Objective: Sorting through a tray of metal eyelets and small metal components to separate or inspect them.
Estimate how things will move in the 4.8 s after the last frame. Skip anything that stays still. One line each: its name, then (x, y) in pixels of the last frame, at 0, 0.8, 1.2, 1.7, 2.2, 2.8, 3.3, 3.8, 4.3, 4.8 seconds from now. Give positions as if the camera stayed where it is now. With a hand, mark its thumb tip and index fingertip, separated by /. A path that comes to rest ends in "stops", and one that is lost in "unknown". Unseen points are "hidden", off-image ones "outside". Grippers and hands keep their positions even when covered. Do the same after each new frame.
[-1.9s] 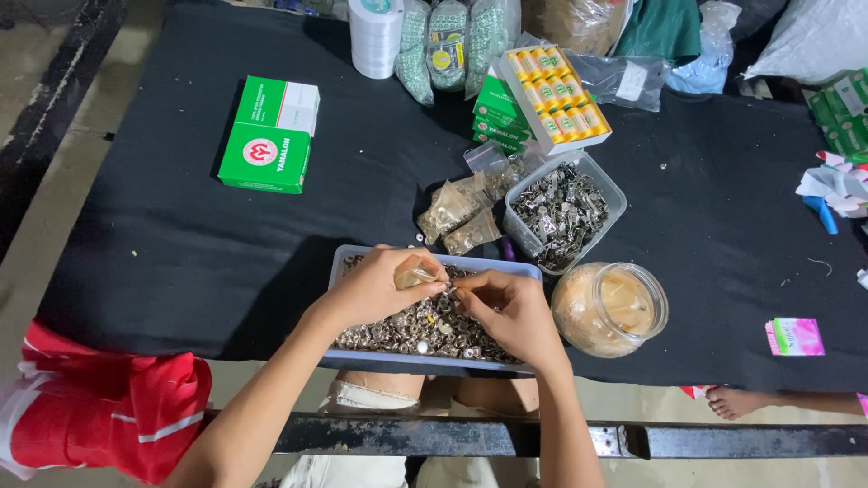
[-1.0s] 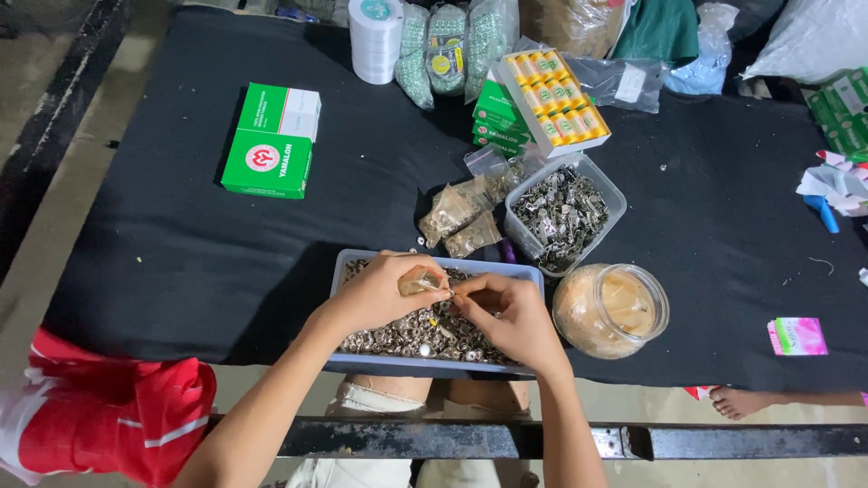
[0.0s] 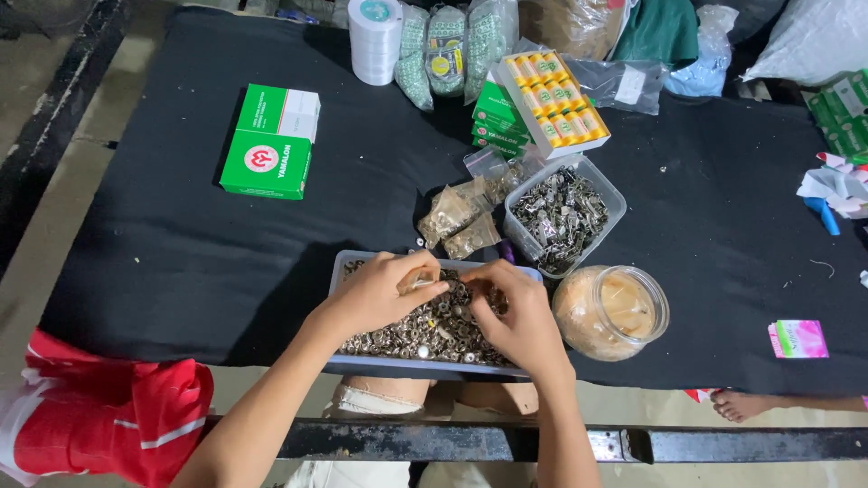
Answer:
small clear plastic bag of metal eyelets: (418, 279) (420, 291) (422, 296) (416, 289) (418, 298) stops
left hand: (435, 291)/(438, 284) (435, 303)/(439, 293) (437, 314)/(437, 295) (422, 292)/(436, 290) (437, 319)/(441, 302) (435, 309)/(443, 297) (435, 302)/(447, 296) (433, 304)/(446, 299) (437, 309)/(446, 301) (451, 317)/(449, 297)
right hand: (477, 290)/(458, 281) (456, 301)/(446, 290) (455, 324)/(453, 300) (461, 347)/(447, 298) (459, 314)/(451, 300) (457, 318)/(449, 301) (457, 309)/(449, 296) (465, 306)/(455, 289) (460, 313)/(450, 302) (462, 310)/(454, 295)

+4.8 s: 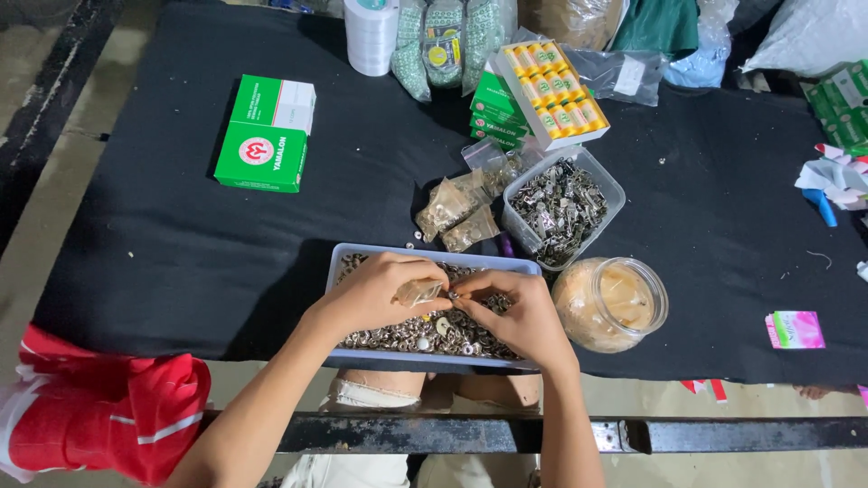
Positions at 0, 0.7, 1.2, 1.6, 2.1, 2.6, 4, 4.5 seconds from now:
small clear plastic bag of metal eyelets: (418, 291) (422, 288) (418, 283) (421, 286) (421, 276) (426, 271) (417, 265) (417, 266)
left hand: (451, 309)/(449, 289) (434, 331)/(452, 259) (428, 332)/(438, 270) (431, 334)/(437, 276) (427, 292)/(417, 275) (425, 282)/(430, 290) (433, 289)/(436, 261) (434, 283)/(445, 262)
right hand: (461, 302)/(454, 287) (443, 293)/(437, 288) (441, 302)/(427, 286) (445, 296)/(435, 296) (473, 281)/(467, 280) (446, 300)/(442, 283) (457, 292)/(449, 265) (455, 294)/(454, 277)

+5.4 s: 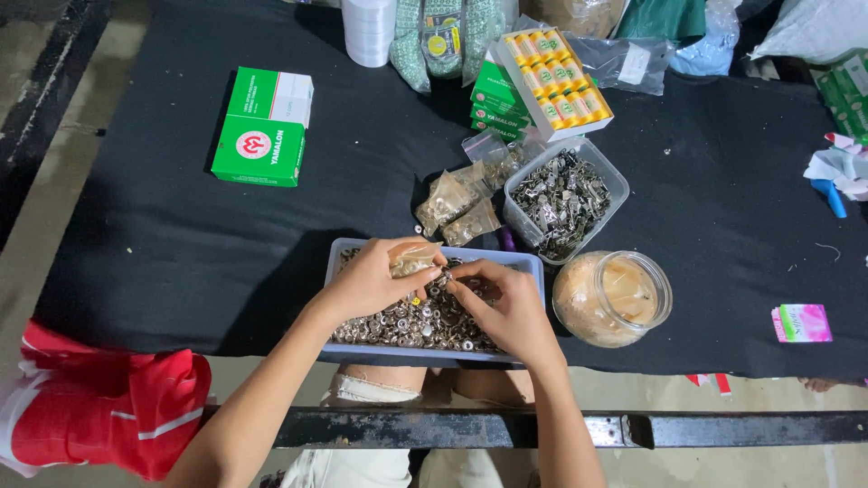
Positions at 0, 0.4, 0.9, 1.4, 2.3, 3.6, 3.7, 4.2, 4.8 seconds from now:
small clear plastic bag of metal eyelets: (412, 260) (413, 259) (415, 265) (420, 269) (425, 277) (430, 280) (434, 279) (420, 273) (420, 263)
left hand: (436, 274)/(446, 253) (433, 277)/(446, 256) (438, 292)/(447, 264) (434, 282)/(452, 253) (446, 302)/(453, 253) (444, 305)/(456, 259) (440, 297)/(457, 257) (429, 291)/(427, 266) (432, 282)/(435, 278)
right hand: (454, 292)/(447, 277) (459, 274)/(446, 268) (450, 287)/(445, 277) (452, 278)/(446, 275) (450, 282)/(441, 274) (453, 281)/(447, 281) (462, 275)/(456, 274) (450, 282)/(445, 269) (438, 311)/(442, 271)

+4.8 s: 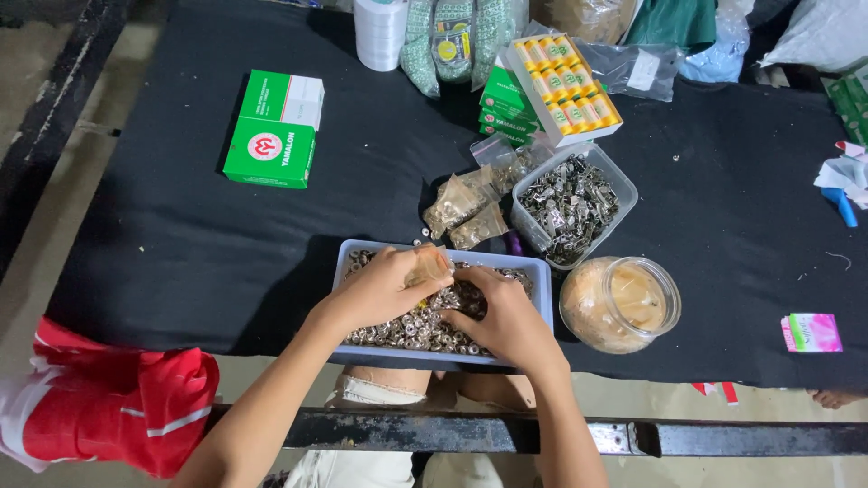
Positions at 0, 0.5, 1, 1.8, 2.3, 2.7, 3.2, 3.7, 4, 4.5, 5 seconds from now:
small clear plastic bag of metal eyelets: (429, 266) (427, 274) (423, 267) (415, 285) (418, 283) (421, 283) (422, 278) (421, 282) (419, 280) (418, 279) (429, 281)
left hand: (440, 285)/(443, 281) (448, 286)/(449, 274) (440, 279)/(450, 266) (430, 310)/(444, 282) (432, 302)/(445, 274) (438, 301)/(446, 276) (438, 294)/(446, 274) (442, 286)/(448, 280) (438, 290)/(449, 281) (438, 293)/(451, 279) (450, 301)/(459, 255)
right hand: (445, 315)/(450, 275) (452, 301)/(453, 267) (463, 298)/(452, 266) (445, 319)/(439, 278) (448, 312)/(440, 279) (452, 294)/(446, 279) (461, 282)/(450, 271) (456, 286)/(442, 278) (464, 282)/(454, 266) (455, 293)/(448, 277) (466, 283)/(458, 268)

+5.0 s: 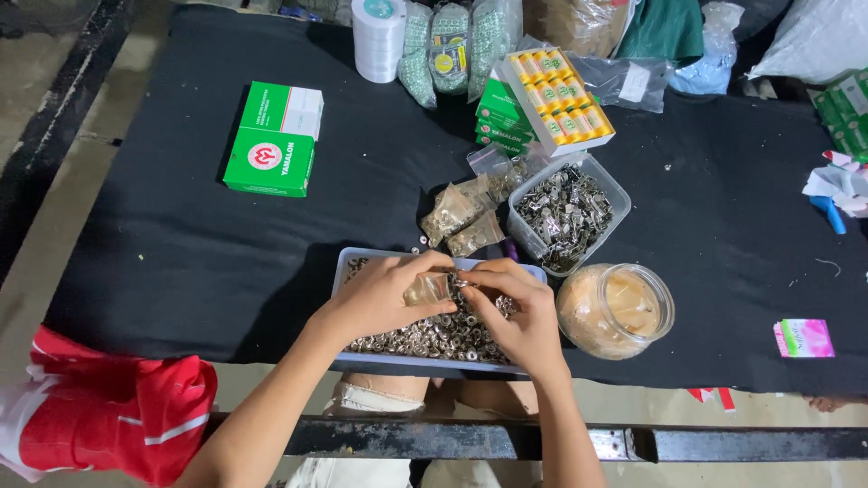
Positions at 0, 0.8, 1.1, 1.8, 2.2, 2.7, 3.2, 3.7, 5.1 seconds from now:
small clear plastic bag of metal eyelets: (427, 287) (411, 268) (416, 268) (418, 277) (415, 277) (411, 269) (407, 271) (411, 291) (411, 283)
left hand: (448, 308)/(456, 262) (439, 276)/(440, 260) (435, 278)/(420, 270) (443, 295)/(434, 295) (434, 293)/(444, 276) (432, 285)/(443, 267) (428, 283)/(435, 267) (423, 302)/(429, 296) (427, 293)/(436, 284)
right hand: (463, 289)/(456, 275) (466, 281)/(455, 264) (432, 325)/(440, 285) (438, 320)/(444, 286) (446, 310)/(445, 278) (449, 302)/(441, 277) (450, 304)/(440, 286) (450, 314)/(448, 298) (454, 302)/(455, 287)

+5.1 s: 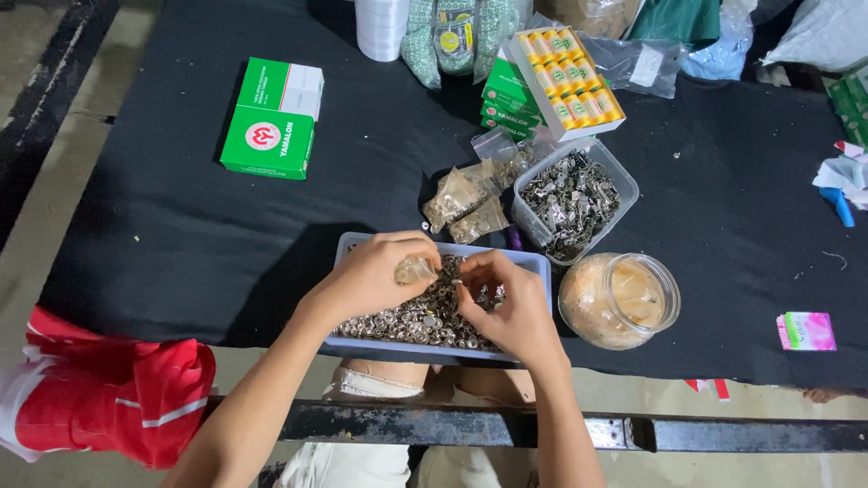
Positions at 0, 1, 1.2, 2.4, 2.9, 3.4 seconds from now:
right hand: (458, 290)/(458, 275) (485, 293)/(470, 314) (453, 324)/(450, 324) (457, 296)/(452, 282) (442, 318)/(430, 300) (447, 313)/(441, 304)

